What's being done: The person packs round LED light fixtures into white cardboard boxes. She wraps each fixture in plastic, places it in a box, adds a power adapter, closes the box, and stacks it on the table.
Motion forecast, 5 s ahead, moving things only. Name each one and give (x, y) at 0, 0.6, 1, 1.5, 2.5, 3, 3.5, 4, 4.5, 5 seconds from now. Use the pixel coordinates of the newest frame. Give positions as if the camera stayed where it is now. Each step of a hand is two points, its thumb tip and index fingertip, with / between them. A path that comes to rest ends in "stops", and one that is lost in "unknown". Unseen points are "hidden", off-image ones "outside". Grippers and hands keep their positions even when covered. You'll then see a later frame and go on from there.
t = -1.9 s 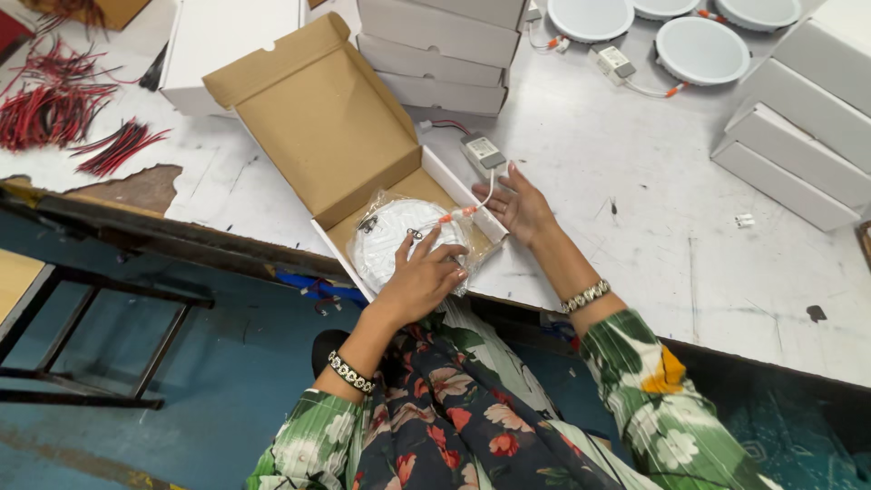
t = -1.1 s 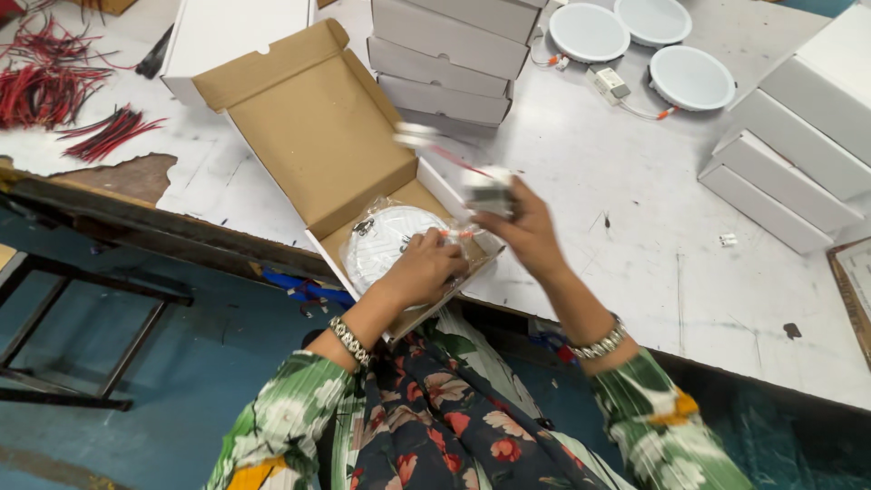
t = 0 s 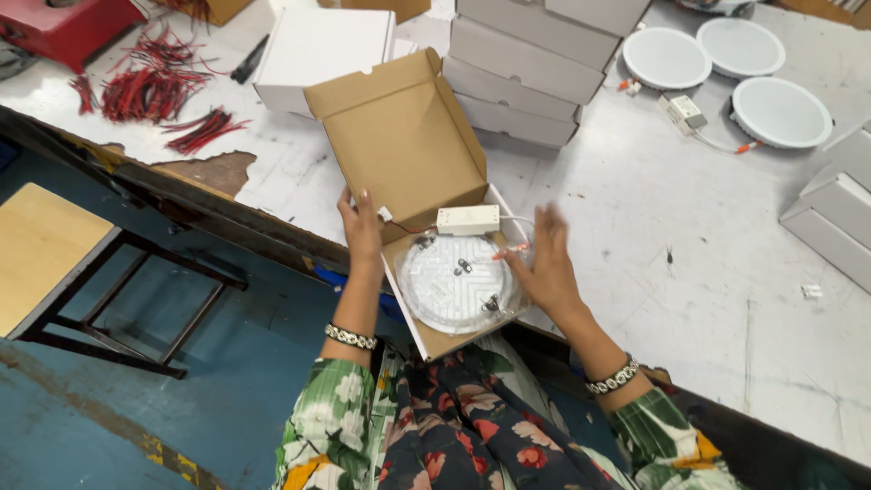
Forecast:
white cardboard box: (422, 211) (421, 206) (425, 207) (422, 203) (427, 212) (469, 247) (458, 260) (455, 237) (464, 242) (462, 243)
power adapter with wires: (468, 219) (468, 219) (450, 226) (447, 214) (450, 218) hidden hidden hidden hidden hidden
left hand: (364, 189)/(355, 185) (359, 186)/(338, 175) (407, 238)/(407, 224) (411, 220)/(416, 207) (300, 161)/(314, 165) (388, 241)/(399, 223) (409, 337)/(395, 304) (419, 313)/(412, 285) (398, 314)/(396, 303) (395, 312)/(395, 308)
right hand: (504, 252)/(541, 207) (504, 270)/(494, 230) (513, 255)/(516, 229) (494, 273)/(502, 242) (516, 258)/(516, 252) (518, 258)/(514, 250) (523, 296)/(564, 269) (529, 289)/(528, 278) (546, 286)/(541, 287) (545, 291)/(540, 286)

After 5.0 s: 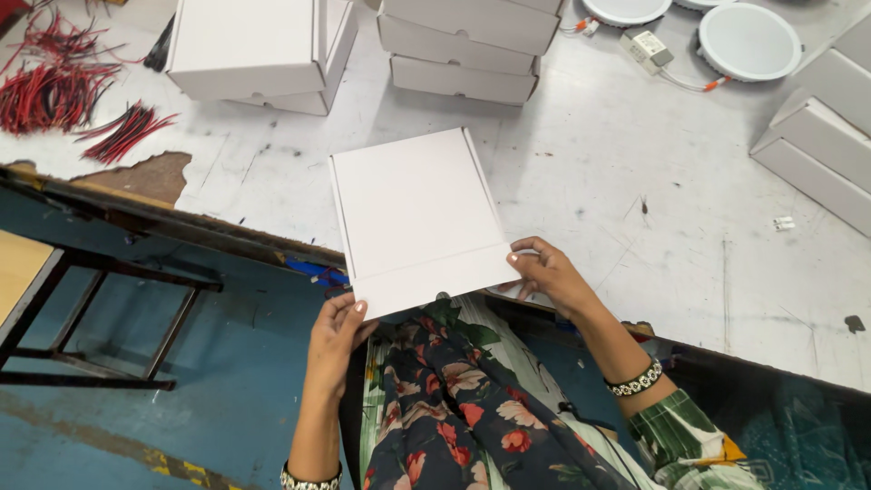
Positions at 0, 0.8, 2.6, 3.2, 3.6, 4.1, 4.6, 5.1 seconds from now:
white cardboard box: (248, 41) (248, 41) (248, 41) (248, 41) (236, 23) (430, 229) (530, 264) (490, 236)
left hand: (361, 304)/(363, 298) (380, 314)/(358, 249) (407, 336)/(399, 305) (330, 172)/(297, 139) (241, 71)/(240, 47) (414, 305)/(411, 259) (444, 318)/(469, 275) (416, 306)/(368, 254)
right hand: (513, 258)/(509, 253) (499, 283)/(485, 224) outside (468, 260)/(472, 234) (469, 272)/(473, 261) (470, 313)/(508, 275) (546, 351)/(575, 308) (560, 298)/(566, 279)

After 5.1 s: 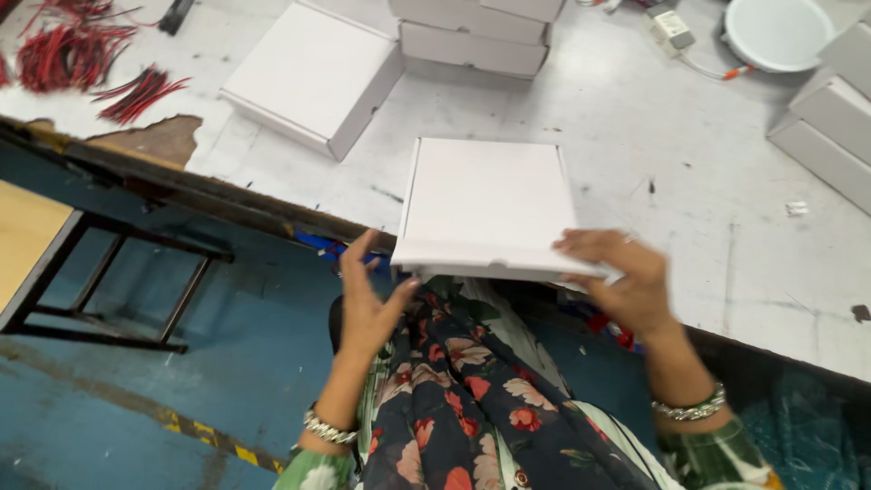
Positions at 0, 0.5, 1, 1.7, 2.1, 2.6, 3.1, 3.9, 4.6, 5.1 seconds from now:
white cardboard box: (487, 207) (446, 238) (441, 194) (381, 241) (368, 203) (338, 151) (368, 151) (359, 129) stops
clear plastic bag: hidden hidden (370, 295) (370, 295) (370, 295) (363, 190) (393, 158) (411, 149) stops
round white LED light: (778, 33) (778, 33) (778, 33) (778, 33) (778, 33) (778, 33) (778, 33) (778, 33) (761, 40) (679, 151)
power adapter with wires: (671, 30) (671, 30) (671, 30) (671, 30) (671, 30) (671, 30) (671, 30) (671, 30) (642, 80) (588, 184)
left hand: (418, 282)/(371, 231) (400, 286)/(362, 226) (415, 329)/(389, 282) (406, 382)/(368, 359) (433, 333)/(392, 313) (418, 234)/(394, 189) (356, 117)/(351, 121) (447, 210)/(442, 197) (458, 214)/(449, 202) (454, 205)/(449, 190)
right hand: (559, 271)/(565, 252) (549, 235)/(542, 226) (563, 57)/(584, 8) (345, 128)/(348, 80) (445, 128)/(446, 95) (509, 220)/(509, 195) (452, 212)/(460, 173) (630, 101)/(651, 82) (644, 116)/(667, 104) (728, 164)/(764, 161)

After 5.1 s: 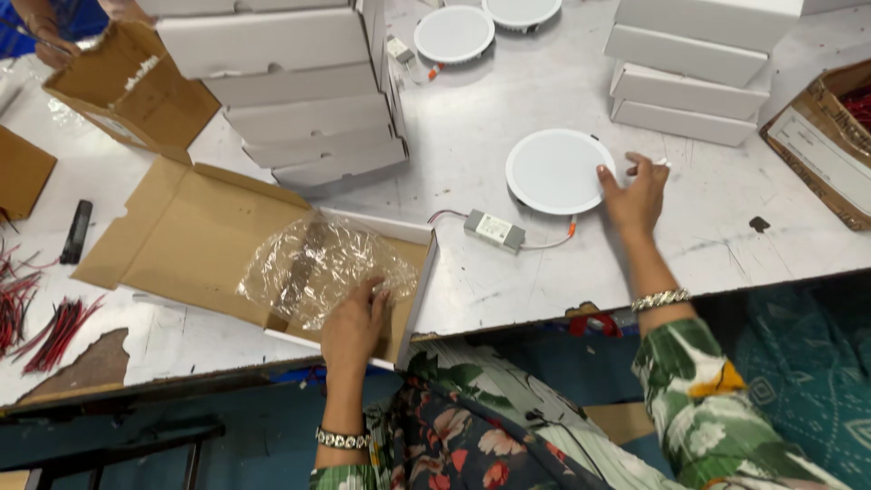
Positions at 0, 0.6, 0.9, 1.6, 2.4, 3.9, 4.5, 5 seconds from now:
clear plastic bag: (324, 272) (321, 273) (313, 271) (305, 265) (305, 265) (384, 245) (514, 241) (505, 272)
round white LED light: (559, 171) (554, 182) (543, 213) (463, 237) (416, 284) (402, 236) (517, 245) (506, 283)
power adapter with wires: (494, 230) (476, 240) (439, 224) (428, 243) (407, 277) stops
left hand: (385, 294)/(378, 280) (403, 315)/(385, 281) (375, 273)/(373, 269) (402, 253)/(383, 239) (403, 253)/(403, 233) (512, 325)/(514, 316) (445, 286)/(447, 268) (470, 296)/(477, 294)
right hand: (600, 170)/(626, 158) (579, 157)/(594, 159) (582, 209)/(572, 215) (499, 262)/(514, 225) (457, 309)/(459, 274) (461, 292)/(453, 266) (526, 258)/(477, 255) (505, 269)/(478, 272)

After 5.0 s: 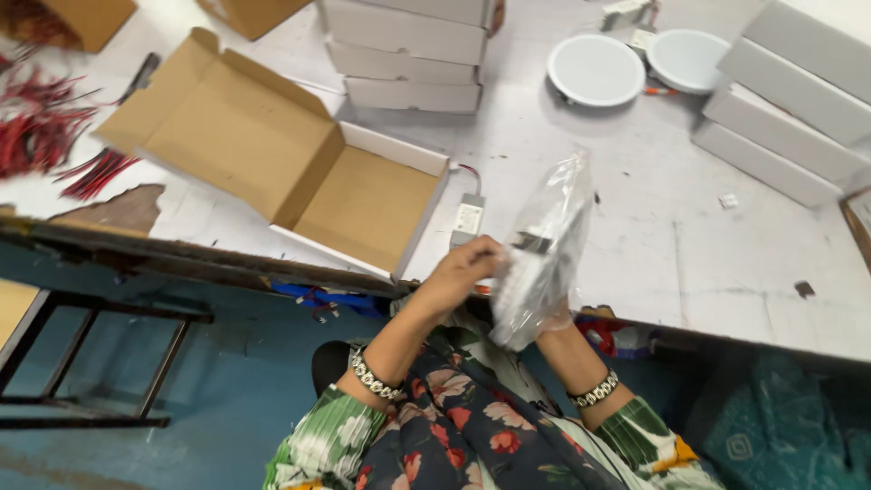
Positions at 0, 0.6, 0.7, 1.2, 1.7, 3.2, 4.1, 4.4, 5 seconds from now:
white cardboard box: (302, 174) (302, 174) (302, 174) (280, 195) (304, 174) (317, 183) (322, 201) (363, 231) (338, 212)
clear plastic bag: (544, 248) (532, 251) (507, 249) (381, 213) (377, 221) (305, 251) stops
round white LED light: (542, 259) (531, 264) (500, 259) (348, 214) (362, 218) (311, 246) stops
power adapter with wires: (468, 220) (472, 243) (481, 231) (530, 165) (491, 138) (491, 138) (491, 138) (460, 160) (412, 194)
left hand: (506, 258)/(512, 259) (486, 259)/(490, 250) (498, 262)/(502, 252) (420, 276)/(407, 266) (424, 290)/(416, 275) (450, 278)/(427, 268) (227, 177)/(251, 150) (288, 269)/(279, 232) (307, 207)/(273, 173)
right hand: (542, 248)/(514, 243) (555, 260)/(525, 249) (550, 260)/(513, 245) (425, 216)/(428, 192) (411, 260)/(396, 242) (419, 176)/(412, 142) (438, 270)/(441, 245) (455, 241)/(449, 224) (434, 203)/(425, 183)

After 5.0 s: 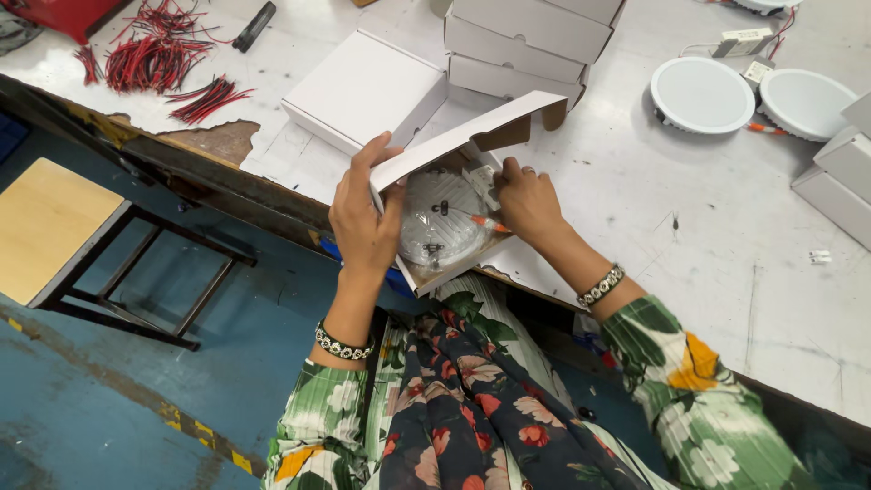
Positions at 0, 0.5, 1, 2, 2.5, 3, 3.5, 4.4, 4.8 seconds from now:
white cardboard box: (456, 184) (457, 189) (457, 214) (469, 207) (476, 215) (472, 208) (469, 221) (820, 150) outside
left hand: (405, 175)/(385, 136) (422, 216)/(419, 181) (423, 297)/(435, 259) (415, 293)/(414, 266) (426, 297)/(399, 235) (425, 283)/(418, 236) (410, 266)/(389, 231) (474, 282)/(452, 235) (419, 304)/(414, 284)
right hand: (503, 198)/(499, 177) (491, 207)/(498, 206) (560, 254)/(575, 231) (543, 269)/(538, 257) (542, 291)/(551, 224) (533, 272)/(540, 227) (525, 297)/(531, 267) (817, 261)/(799, 249) outside

